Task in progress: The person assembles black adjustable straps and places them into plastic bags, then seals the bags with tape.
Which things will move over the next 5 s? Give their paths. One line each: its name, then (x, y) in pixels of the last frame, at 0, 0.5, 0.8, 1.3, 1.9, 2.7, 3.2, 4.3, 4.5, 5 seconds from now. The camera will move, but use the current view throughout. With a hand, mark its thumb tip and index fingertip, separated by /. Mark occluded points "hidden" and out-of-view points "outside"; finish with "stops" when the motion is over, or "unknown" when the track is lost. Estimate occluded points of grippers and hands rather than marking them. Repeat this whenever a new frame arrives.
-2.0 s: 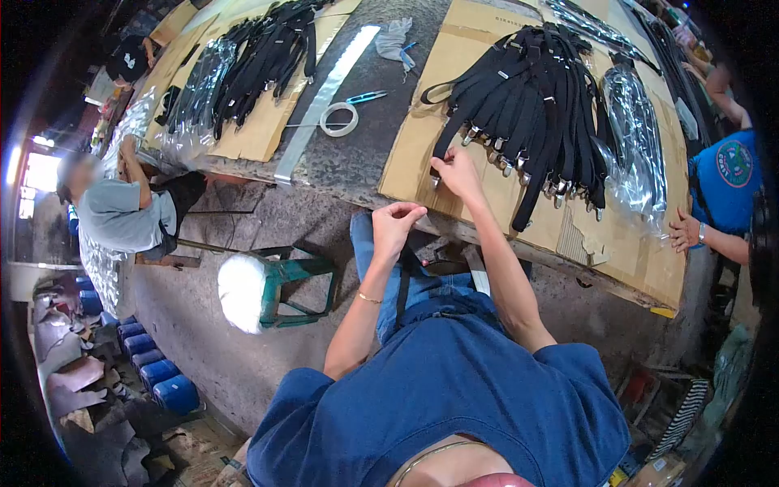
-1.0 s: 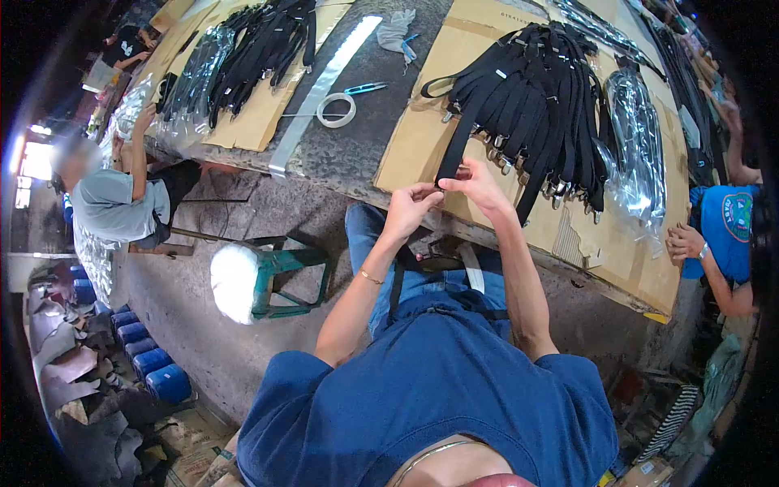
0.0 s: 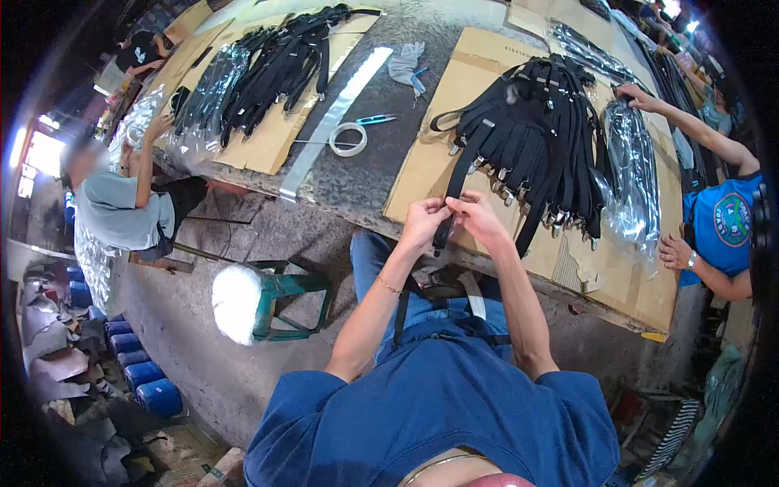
black suspenders with metal clips: (475, 144) (471, 149) (479, 145) (474, 137) (475, 147) (473, 154) (519, 99) (535, 156) (527, 160) (522, 153)
clear plastic sleeve: (438, 243) (435, 238) (441, 240) (445, 232) (447, 217) (445, 220) (440, 174) (494, 147) stops
left hand: (451, 207)/(455, 205) (458, 192)/(458, 190) (461, 213)/(455, 198) (469, 196)/(462, 181) (478, 164)/(464, 142) (475, 168)/(467, 158) (511, 94)/(507, 87) (326, 234)/(318, 233) (305, 229)/(301, 230) (283, 206)/(279, 207)
right hand: (452, 194)/(448, 196) (465, 173)/(455, 169) (479, 151)/(468, 150) (482, 150)/(468, 155) (503, 152)/(497, 146) (498, 162)/(490, 162) (524, 202)/(523, 209) (501, 227)/(504, 225) (501, 229)/(505, 223) (501, 225)/(511, 217)

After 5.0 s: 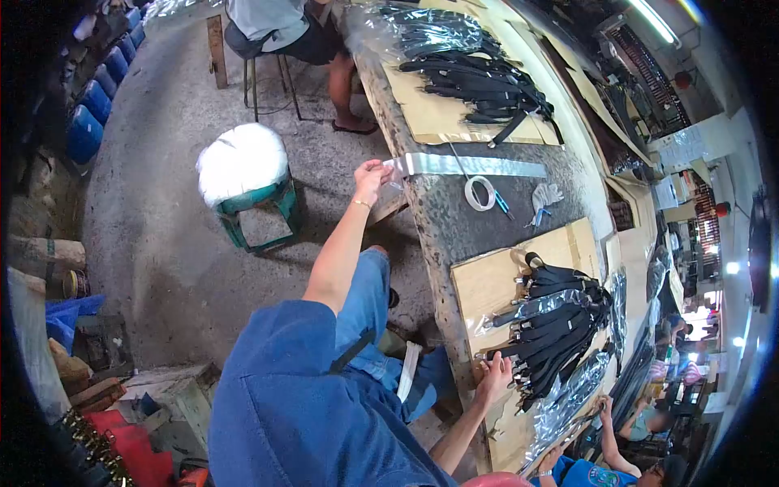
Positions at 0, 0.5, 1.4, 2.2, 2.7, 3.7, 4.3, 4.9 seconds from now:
black suspenders with metal clips: (554, 329) (557, 327) (553, 336) (557, 336) (563, 337) (559, 345) stops
clear plastic sleeve: (465, 166) (459, 164) (479, 168) (546, 78) (455, 348) (464, 376) (459, 374) (454, 387)
left hand: (390, 165)/(382, 160) (384, 164)/(379, 160) (401, 134)/(396, 141) outside (457, 404)/(453, 397) (477, 366)/(473, 365) (474, 357)/(472, 357) (466, 380)/(467, 372)

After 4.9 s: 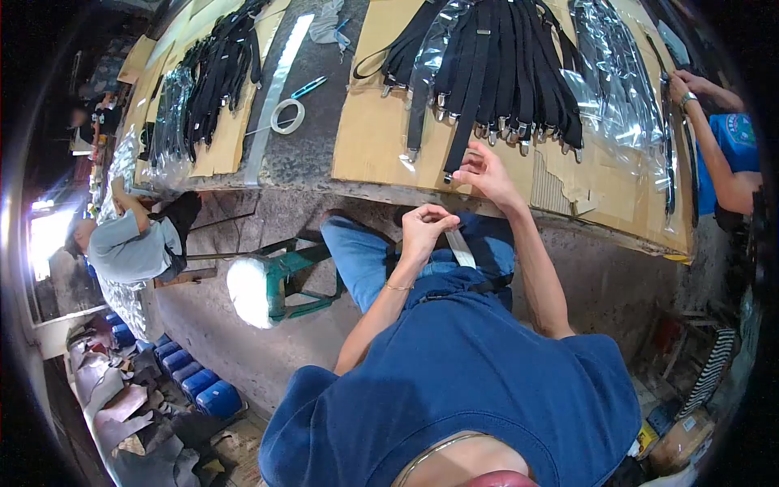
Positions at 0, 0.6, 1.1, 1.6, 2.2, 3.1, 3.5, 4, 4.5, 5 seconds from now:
clear plastic sleeve: (453, 237) (450, 226) (451, 225) (452, 220) (453, 215) (456, 212) (454, 208) (457, 196) (461, 185) (462, 166)
left hand: (454, 219)/(449, 211) (454, 194)/(437, 170) (457, 190)/(444, 166) (461, 182)/(444, 153) (470, 176)/(450, 143) (471, 170)/(459, 140) (464, 157)/(452, 148) (465, 136)/(477, 147) (474, 135)/(479, 130) (484, 85)/(485, 84)
right hand: (455, 176)/(458, 149) (470, 170)/(468, 138) (467, 173)/(465, 138) (469, 174)/(462, 153) (476, 147)/(472, 161) (472, 158)/(468, 165) (471, 146)/(463, 150) (476, 122)/(476, 129) (480, 81)/(477, 84) (491, 42)/(486, 54)

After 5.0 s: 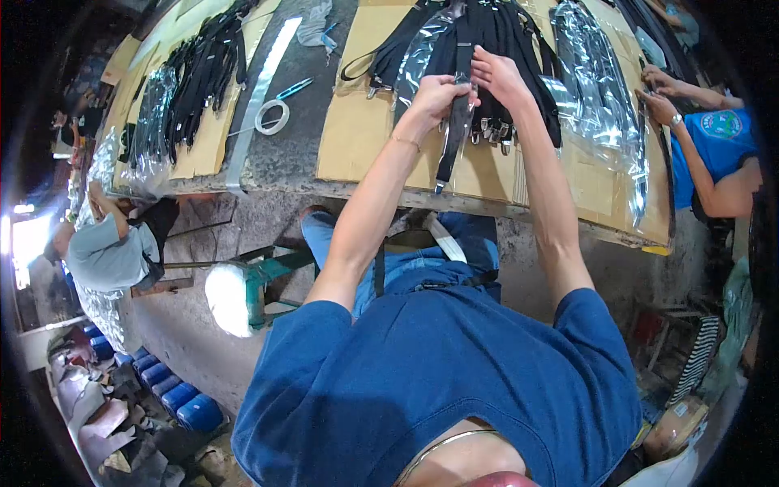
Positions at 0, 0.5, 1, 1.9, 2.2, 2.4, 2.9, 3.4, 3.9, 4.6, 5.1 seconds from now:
black suspenders with metal clips: (463, 79) (457, 80) (459, 80) (459, 68) (459, 63) (462, 57) (466, 50) (468, 43) (464, 15) outside (586, 38)
clear plastic sleeve: (414, 67) (414, 67) (414, 67) (414, 67) (414, 67) (414, 67) (414, 67) (414, 67) (420, 93) (471, 87) (500, 41)
clear plastic sleeve: (447, 164) (462, 162) (467, 155) (467, 148) (467, 147) (471, 144) (483, 131) (487, 123) (500, 105) (549, 107) (558, 38)
left hand: (470, 87)/(470, 86) (465, 66)/(470, 67) (465, 71)/(471, 71) (465, 66)/(468, 64) (462, 60)/(465, 60) (462, 55)/(467, 57) (458, 34)/(459, 36) (455, 40)/(437, 30) (458, 3)/(462, 9) outside (440, 71)/(469, 82)
right hand: (477, 47)/(472, 58) (468, 53)/(473, 65) (460, 57)/(460, 63) (453, 44)/(453, 45) (441, 33)/(447, 34) (449, 28)/(453, 26) (454, 22)/(458, 19) (465, 23)/(465, 13) (479, 0)/outside outside outside

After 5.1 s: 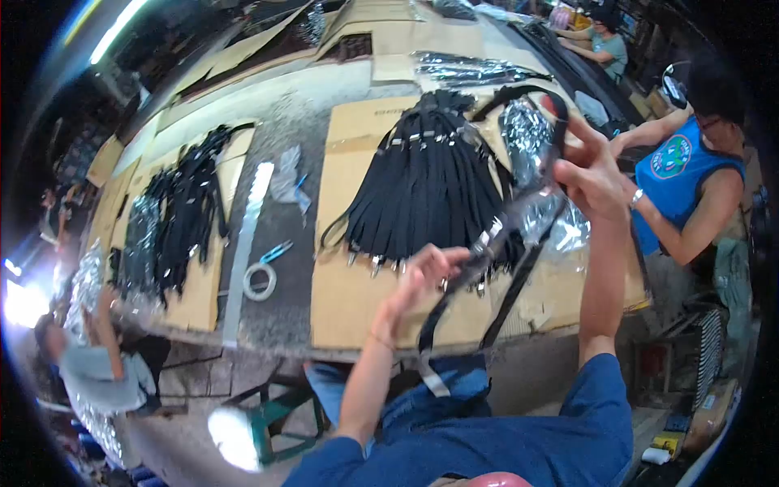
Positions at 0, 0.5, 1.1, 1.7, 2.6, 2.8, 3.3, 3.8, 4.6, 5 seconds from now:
black suspenders with metal clips: (544, 183) (607, 128) (553, 131) (534, 148) (544, 158) stops
clear plastic sleeve: (475, 265) (558, 127) (549, 119) (532, 144) (541, 151) (541, 151) hidden hidden hidden hidden
clear plastic sleeve: (526, 262) (564, 110) (574, 114) (554, 133) (558, 145) (558, 145) hidden hidden hidden hidden
black suspenders with metal clips: hidden hidden hidden hidden hidden (438, 153) (385, 109) (353, 124) (192, 270) (192, 270)
left hand: (420, 276)/(445, 267) (552, 227)/(563, 225) (572, 198)/(584, 201) (561, 183)/(577, 186) (475, 265)/(472, 268) (403, 306)/(398, 306) (284, 295)/(289, 292) (361, 250)/(368, 260) (224, 336)/(226, 330) (239, 342)/(241, 346)
right hand: (555, 167)/(543, 103) (580, 52)/(578, 35) (551, 56)/(550, 45) (521, 104)/(522, 93) (435, 125)/(436, 121) (412, 106)/(427, 105) (393, 94)/(392, 92) outside (245, 322)/(244, 304) (183, 368)/(188, 372)

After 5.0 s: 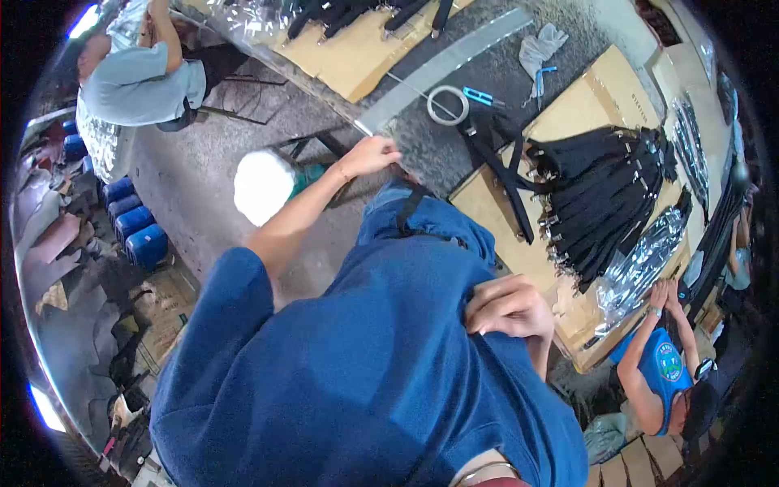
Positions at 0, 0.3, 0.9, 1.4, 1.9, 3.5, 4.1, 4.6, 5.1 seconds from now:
black suspenders with metal clips: (505, 170) (505, 170) (521, 161) (583, 201) (583, 202) (584, 292) (570, 246) (568, 250) (568, 252)
clear plastic sleeve: hidden hidden (421, 80) (354, 143) (358, 130) (253, 357) (431, 288) (491, 260) (478, 245)
left hand: (398, 156)/(392, 157) (357, 136)/(360, 135) (356, 141)/(355, 143) (329, 147)/(331, 148) (329, 149)/(333, 148) (239, 436)/(220, 427) (437, 262)/(432, 260) (512, 250)/(505, 248) (500, 233)/(499, 231)
right hand: (495, 316)/(494, 317) (495, 155)/(498, 147) (555, 172)/(551, 159) (633, 206)/(631, 207) (630, 186)/(629, 198) (649, 317)/(666, 301) (607, 227)/(613, 219) (505, 259)/(504, 257) (526, 252)/(537, 252)

